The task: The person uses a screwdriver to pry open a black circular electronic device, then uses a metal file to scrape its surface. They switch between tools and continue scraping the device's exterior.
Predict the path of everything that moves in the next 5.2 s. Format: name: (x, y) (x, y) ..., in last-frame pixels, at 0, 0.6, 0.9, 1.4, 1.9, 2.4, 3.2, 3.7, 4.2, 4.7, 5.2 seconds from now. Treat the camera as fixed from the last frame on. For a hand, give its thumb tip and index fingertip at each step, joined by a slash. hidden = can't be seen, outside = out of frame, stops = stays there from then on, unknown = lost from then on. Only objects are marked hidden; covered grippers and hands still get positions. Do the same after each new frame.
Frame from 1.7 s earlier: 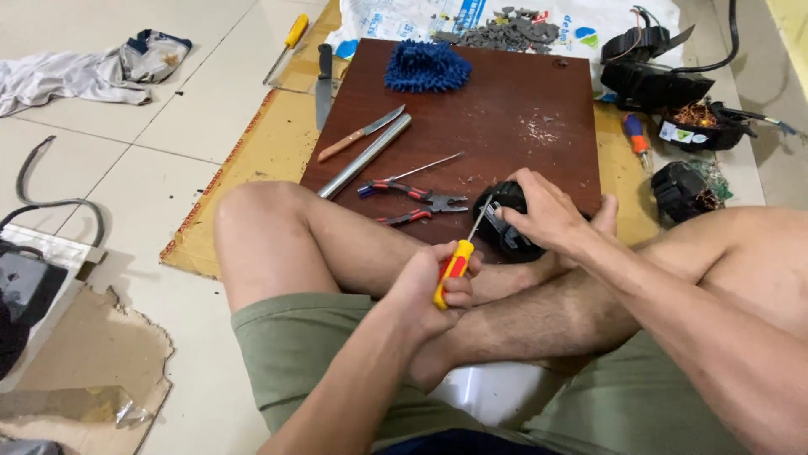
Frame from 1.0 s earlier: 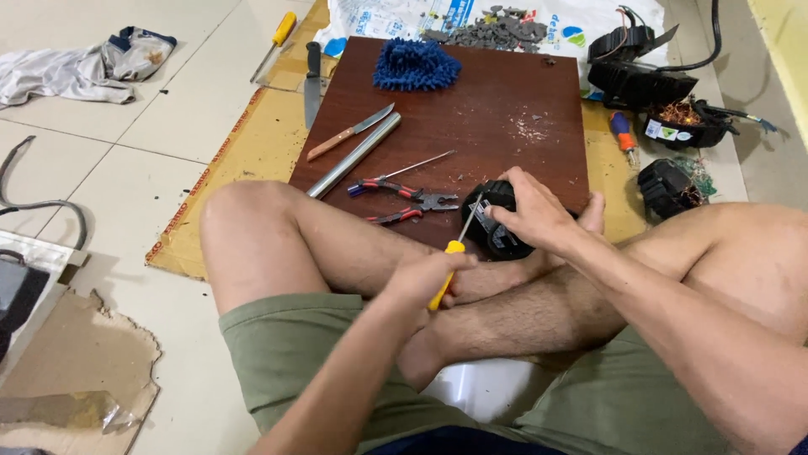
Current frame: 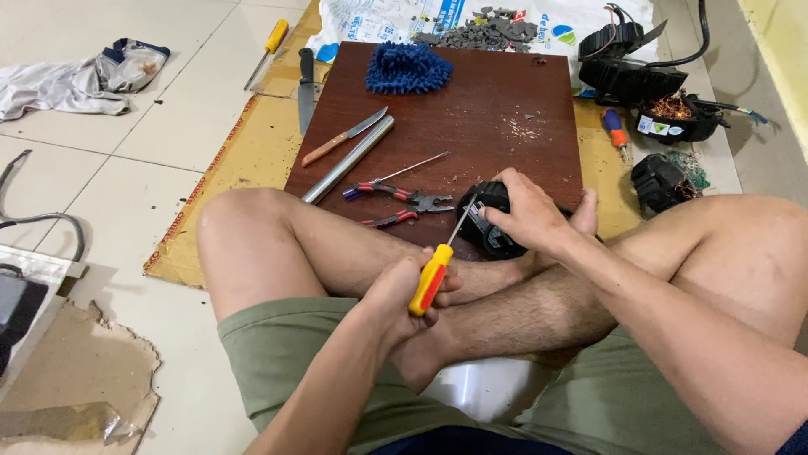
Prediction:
yellow and red screwdriver: (442, 257) (446, 257) (445, 258) (445, 256) (447, 261) (442, 257) (440, 266) (437, 266) (423, 267) (414, 269) (418, 274)
round black device with white label and cable: (492, 222) (493, 222) (494, 223) (494, 223) (494, 222) (495, 223) (495, 224) (494, 225) (494, 213) (497, 218) (511, 200)
left hand: (431, 247)/(449, 269) (462, 249)/(450, 273) (438, 238)/(449, 269) (462, 247)/(452, 271) (440, 241)/(454, 278) (438, 229)/(442, 272) (454, 241)/(441, 279) (461, 254)/(438, 262) (443, 254)/(425, 262) (429, 250)/(421, 262) (428, 255)/(427, 268)
right hand: (484, 213)/(497, 188) (483, 213)/(495, 188) (482, 213)/(495, 188) (484, 214)/(496, 187) (484, 214)/(497, 188) (484, 215)/(496, 188) (483, 217)/(496, 190) (484, 216)/(496, 190) (491, 200)/(492, 171) (479, 202)/(495, 163) (414, 251)/(415, 260)

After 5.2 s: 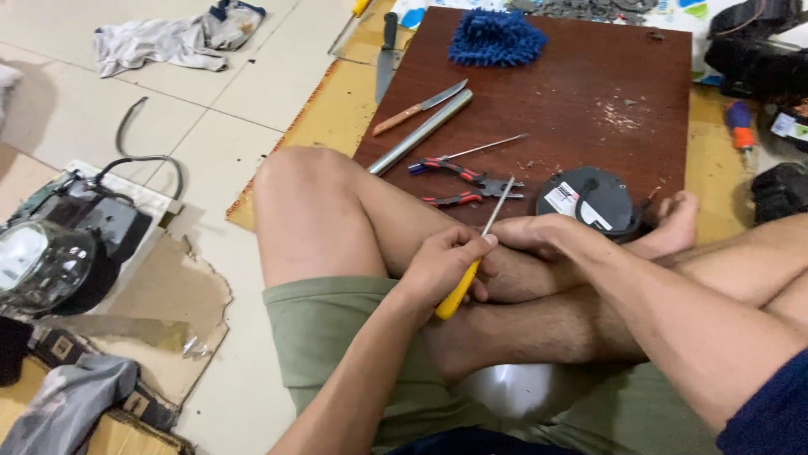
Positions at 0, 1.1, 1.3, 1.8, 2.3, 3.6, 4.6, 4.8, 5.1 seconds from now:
yellow and red screwdriver: (476, 257) (458, 268) (457, 269) (461, 266) (483, 260) (513, 215) (495, 229) (497, 218) (498, 222)
round black device with white label and cable: (586, 206) (586, 206) (586, 206) (586, 206) (586, 206) (623, 207) (614, 193) stops
left hand: (490, 239)/(486, 252) (467, 246)/(471, 264) (464, 244)/(467, 265) (465, 242)/(467, 261) (498, 258)/(495, 260) (514, 227)/(511, 194) (473, 231)/(472, 224) (482, 233)/(472, 220) (487, 228)/(472, 218)
right hand: (474, 233)/(473, 242) (498, 238)/(508, 220) (499, 244)/(509, 216) (524, 275)/(501, 215) (517, 271)/(515, 221) (634, 201)/(671, 190) (576, 195)/(591, 163) (546, 229)/(545, 202) (546, 236)/(543, 218)

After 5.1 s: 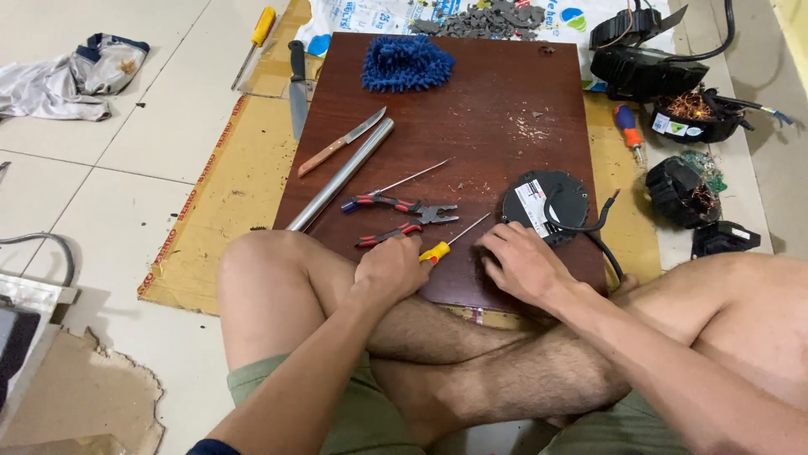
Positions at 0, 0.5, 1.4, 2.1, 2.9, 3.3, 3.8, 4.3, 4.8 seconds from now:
shiny metal tube: (341, 174) (341, 174) (352, 156) (361, 123) (458, 253) (470, 207) (478, 199) (489, 230) (504, 224)
blue and orange screwdriver: (629, 131) (629, 131) (601, 155) (646, 92) (521, 190) (506, 212) (514, 208) (552, 177) (570, 145)
left hand: (431, 263)/(414, 254) (422, 238)/(413, 229) (332, 195)/(315, 187) (360, 139)/(345, 165) (486, 249)/(472, 269) (504, 204)/(493, 216) (502, 188)/(498, 213) (484, 267)/(469, 288) (504, 251)/(484, 270)
right hand: (489, 261)/(483, 243) (611, 131)/(617, 128) (599, 185)/(609, 191) (614, 121)/(624, 126) (527, 206)/(529, 177) (537, 226)/(518, 199) (524, 222)/(520, 197) (541, 185)/(557, 165) (551, 166)/(570, 156)

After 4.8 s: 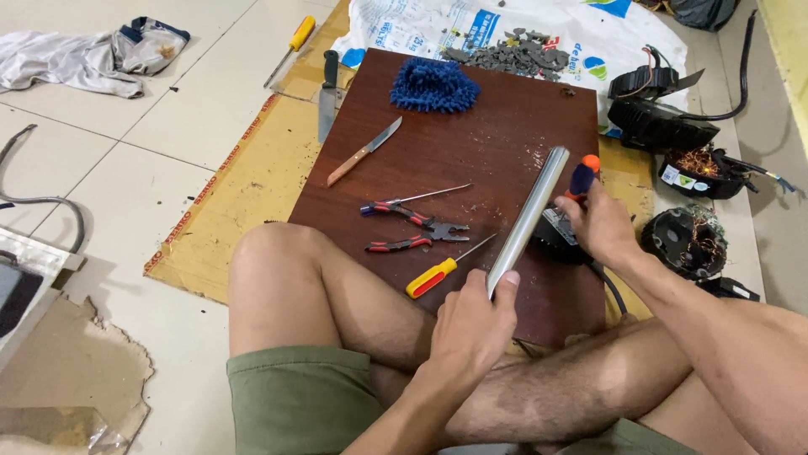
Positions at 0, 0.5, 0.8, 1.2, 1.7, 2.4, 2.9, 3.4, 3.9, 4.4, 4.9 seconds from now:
round black device with white label and cable: (562, 233) (565, 243) (560, 249) (574, 256) (550, 266) (550, 266) (550, 266) (548, 268) (552, 276) (546, 267) (552, 266)
shiny metal tube: (514, 249) (536, 226) (539, 214) (550, 242) (537, 215) (513, 228) (528, 248) (522, 263) (543, 236) (536, 280) (523, 268)
blue and orange screwdriver: (581, 185) (578, 195) (566, 209) (585, 214) (630, 191) (586, 206) (583, 247) (561, 237) (556, 239) (574, 237) (580, 218)
left hand: (511, 275)/(488, 292) (533, 248)/(504, 259) (534, 245)/(505, 256) (546, 253)/(515, 261) (534, 257)/(509, 271) (510, 264)/(488, 275) (520, 286)/(497, 294) (516, 302)/(492, 309) (536, 311)/(505, 307) (536, 316)/(504, 317) (517, 320)/(492, 326)
right hand: (560, 202)/(579, 195) (561, 215)/(581, 212) (555, 227)/(575, 218) (568, 231)/(583, 222) (610, 208)/(625, 201) (563, 222)/(583, 216) (557, 255)/(577, 253) (545, 253)/(564, 232) (548, 259)/(560, 229) (557, 254)/(571, 225) (557, 231)/(570, 219)

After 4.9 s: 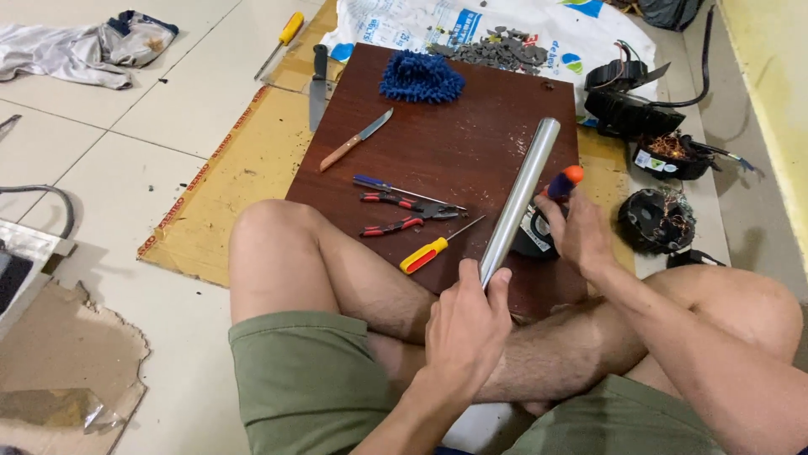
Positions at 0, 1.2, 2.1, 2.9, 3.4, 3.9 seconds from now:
round black device with white label and cable: (535, 229) (541, 231) (552, 244) (568, 258) (565, 254) (560, 261)
shiny metal tube: (509, 224) (523, 202) (538, 183) (571, 147) (549, 213) (537, 191)
blue and orange screwdriver: (561, 187) (548, 187) (555, 199) (573, 205) (571, 202) (567, 207)
left hand: (504, 270)/(481, 280) (522, 238)/(492, 246) (535, 213)/(503, 226) (564, 188)/(528, 202) (550, 230)/(514, 235) (538, 217)/(506, 226)
right hand: (539, 199)/(551, 190) (537, 204)/(549, 181) (544, 213)/(556, 190) (560, 226)/(571, 207) (558, 223)/(569, 208) (555, 231)/(570, 214)

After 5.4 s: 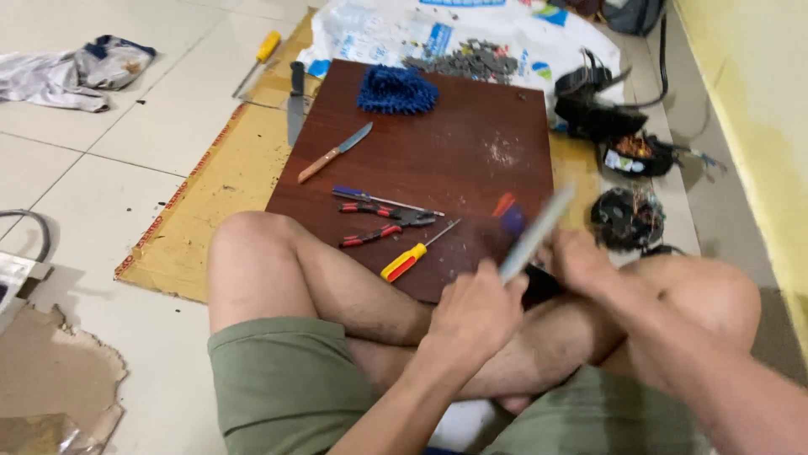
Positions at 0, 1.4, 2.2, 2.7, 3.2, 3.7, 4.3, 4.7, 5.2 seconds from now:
round black device with white label and cable: (540, 281) (537, 257) stops
shiny metal tube: (518, 259) (376, 187) (335, 177) (329, 180) (301, 146) (333, 167) (318, 184) stops
blue and orange screwdriver: (513, 221) (571, 226) (561, 216) (557, 216) (557, 216) (557, 216) hidden hidden hidden
large knife with black handle: (295, 101) (295, 101) (295, 101) (295, 101) (295, 101) (295, 101) (294, 103) (286, 107) (393, 205)
left hand: (520, 267)/(486, 270) (367, 206)/(360, 189) (332, 202)/(319, 190) (310, 211)/(305, 207) (303, 166)/(291, 175) (298, 187)/(292, 186) (250, 182)/(244, 196) (247, 183)/(241, 194) (378, 169)/(356, 164)
right hand: (529, 249)/(525, 234) (576, 230)/(584, 243) (551, 218)/(569, 222) (485, 188)/(490, 187) (443, 217)/(447, 216) (353, 151)/(362, 156) (285, 132)/(310, 113) (279, 100)/(283, 108) (410, 200)/(416, 209)

